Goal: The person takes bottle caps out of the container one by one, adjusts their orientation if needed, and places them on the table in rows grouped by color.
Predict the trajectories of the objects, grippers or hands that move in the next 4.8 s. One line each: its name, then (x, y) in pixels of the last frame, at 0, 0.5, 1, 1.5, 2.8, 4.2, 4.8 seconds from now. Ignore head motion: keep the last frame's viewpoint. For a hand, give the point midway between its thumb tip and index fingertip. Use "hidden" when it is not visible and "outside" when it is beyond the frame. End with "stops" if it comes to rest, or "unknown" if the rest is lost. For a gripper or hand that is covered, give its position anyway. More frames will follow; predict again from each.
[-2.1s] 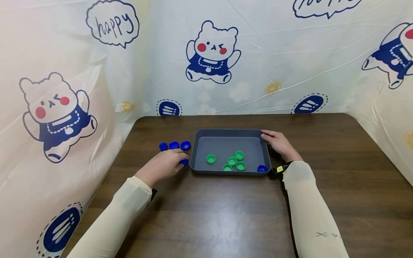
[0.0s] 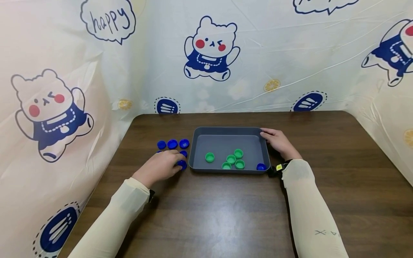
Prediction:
left hand: (177, 165) (184, 156) (203, 152) (220, 152) (245, 154) (256, 166) (251, 167)

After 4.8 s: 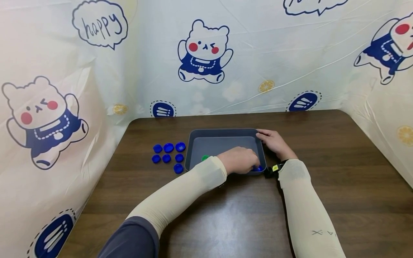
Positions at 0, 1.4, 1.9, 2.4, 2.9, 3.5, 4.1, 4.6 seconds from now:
blue bottle cap: (257, 168) (256, 167) (253, 165) (245, 163) (227, 161) (202, 157) (184, 158) (172, 160)
left hand: (247, 169) (249, 168) (248, 165) (241, 163) (223, 162) (199, 160) (180, 161) (168, 164)

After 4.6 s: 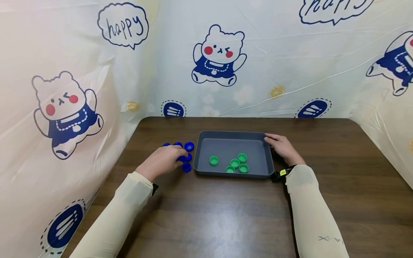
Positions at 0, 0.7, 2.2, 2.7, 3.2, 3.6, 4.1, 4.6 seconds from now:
blue bottle cap: (182, 158) (174, 162) (174, 166) (173, 167) (173, 167) (173, 167) hidden hidden
left hand: (179, 162) (171, 165) (170, 169) (169, 169) (170, 157) (183, 142) (196, 133) (197, 135)

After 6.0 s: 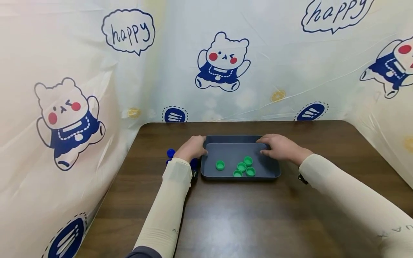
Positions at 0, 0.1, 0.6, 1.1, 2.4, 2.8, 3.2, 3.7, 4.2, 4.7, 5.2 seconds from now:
green bottle cap: (248, 161) (248, 161) (248, 161) (248, 162) (250, 157) (251, 157) (251, 156) (255, 150) (265, 144) (271, 140) (276, 140)
right hand: (253, 148) (250, 152) (243, 158) (242, 160) (242, 160) (243, 160) (243, 158) (248, 152) (256, 145) (265, 142) (270, 141)

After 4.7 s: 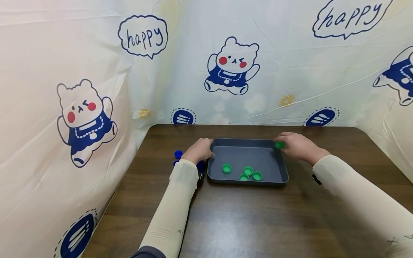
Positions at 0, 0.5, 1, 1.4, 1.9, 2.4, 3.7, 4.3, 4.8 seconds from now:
green bottle cap: (279, 145) (284, 144) (286, 147) (286, 150) (287, 152) stops
right hand: (273, 146) (278, 145) (281, 147) (281, 151) (281, 153) (282, 154) (276, 148) (257, 150) (242, 158)

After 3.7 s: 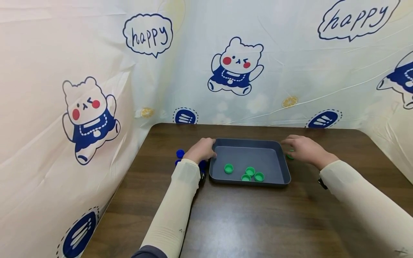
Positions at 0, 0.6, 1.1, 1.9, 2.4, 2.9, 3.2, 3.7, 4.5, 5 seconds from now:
green bottle cap: (228, 168) (228, 168) (228, 168) (228, 168) (228, 168) (228, 169) (228, 169) (230, 170) (249, 160) (263, 153)
right hand: (278, 148) (260, 151) (245, 158) (230, 164) (222, 168) (219, 171) (219, 172) (221, 172) (240, 163) (254, 156)

